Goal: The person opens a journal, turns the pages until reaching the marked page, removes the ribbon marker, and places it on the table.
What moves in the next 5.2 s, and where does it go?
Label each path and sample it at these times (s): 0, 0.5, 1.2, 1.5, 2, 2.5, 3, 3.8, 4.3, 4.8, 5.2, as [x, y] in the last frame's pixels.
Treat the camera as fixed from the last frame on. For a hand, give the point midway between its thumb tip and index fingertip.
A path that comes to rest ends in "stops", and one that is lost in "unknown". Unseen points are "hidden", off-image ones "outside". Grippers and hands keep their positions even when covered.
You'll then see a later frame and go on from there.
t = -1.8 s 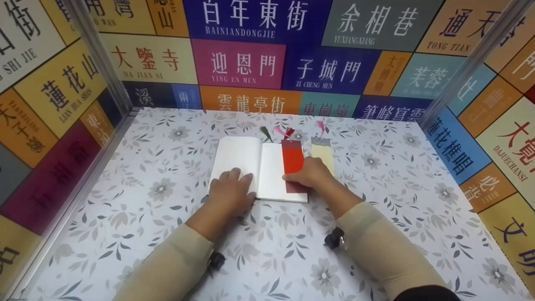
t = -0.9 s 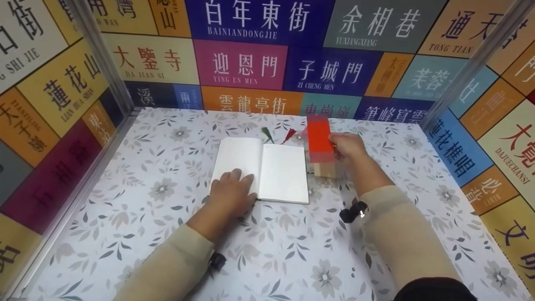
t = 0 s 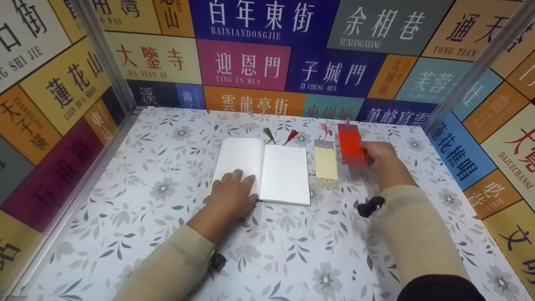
red bookmark with pink tassel: [351, 145] [354, 162] [353, 166] stops
right hand: [366, 141] [367, 161] unknown

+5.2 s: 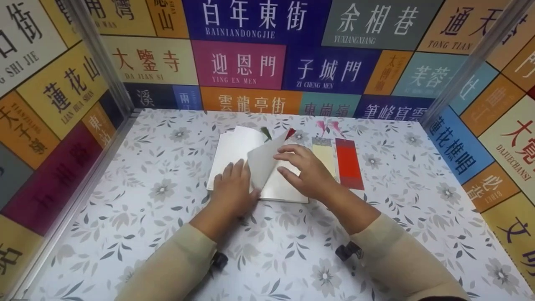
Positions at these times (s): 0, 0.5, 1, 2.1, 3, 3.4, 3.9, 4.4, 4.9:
left hand: [259, 171] [255, 159] [259, 168] unknown
right hand: [281, 159] [289, 170] [297, 183] [302, 188] [299, 173] [294, 168] [285, 162] [289, 165] [295, 176]

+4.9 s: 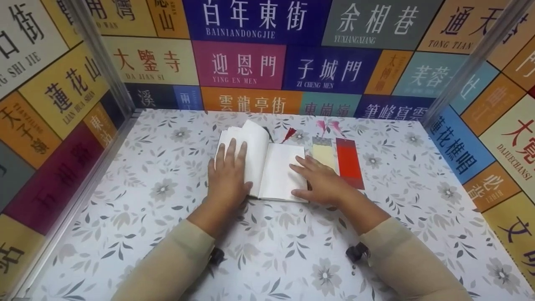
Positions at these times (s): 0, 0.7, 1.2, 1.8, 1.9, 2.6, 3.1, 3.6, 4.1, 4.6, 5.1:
red bookmark with red tassel: hidden hidden hidden hidden hidden [280, 186] [280, 186] [280, 186] [280, 186] [280, 186] [277, 172]
left hand: [254, 160] [261, 177] stops

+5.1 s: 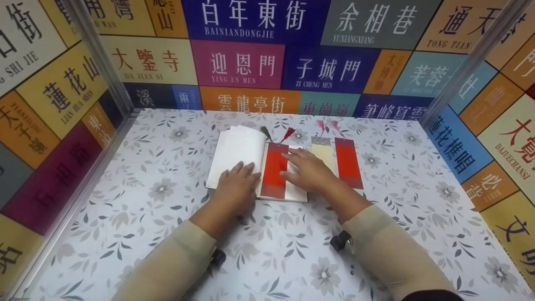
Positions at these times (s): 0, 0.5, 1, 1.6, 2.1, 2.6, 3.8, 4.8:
red bookmark with red tassel: [275, 171] [275, 170] [279, 171] [293, 170] [293, 170] [293, 168] [294, 163] [343, 140]
right hand: [286, 162] [281, 166] [288, 169] [300, 168] [303, 164] [303, 163] [308, 154] [358, 132]

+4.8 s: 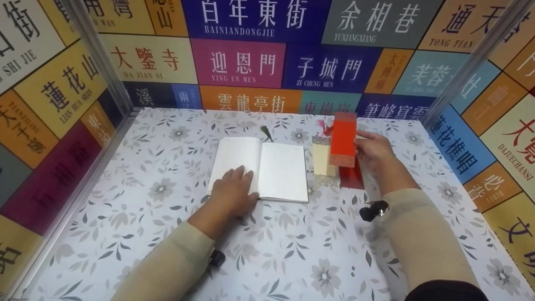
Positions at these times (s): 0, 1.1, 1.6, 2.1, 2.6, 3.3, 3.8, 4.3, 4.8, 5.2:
red bookmark with red tassel: [344, 140] [376, 159] [374, 163] stops
right hand: [359, 132] [391, 150] [390, 155] [382, 147] [329, 151] [299, 184] [299, 188] [300, 179] [296, 169] [299, 165]

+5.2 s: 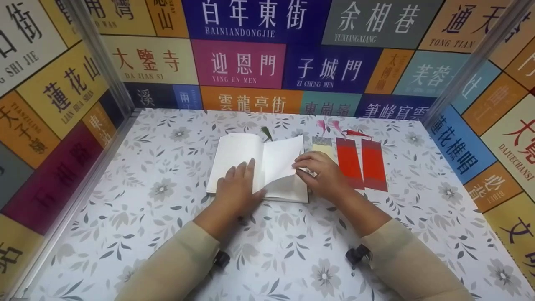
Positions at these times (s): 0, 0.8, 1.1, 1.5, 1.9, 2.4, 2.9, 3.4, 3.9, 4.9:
left hand: [264, 170] [252, 158] [253, 159] [255, 167] [260, 173] [262, 178] [263, 177] [264, 178] [265, 178] [255, 159]
right hand: [299, 165] [296, 173] [295, 177] [296, 181] [295, 184] [296, 186] [301, 182] [301, 176] [300, 166] [289, 162]

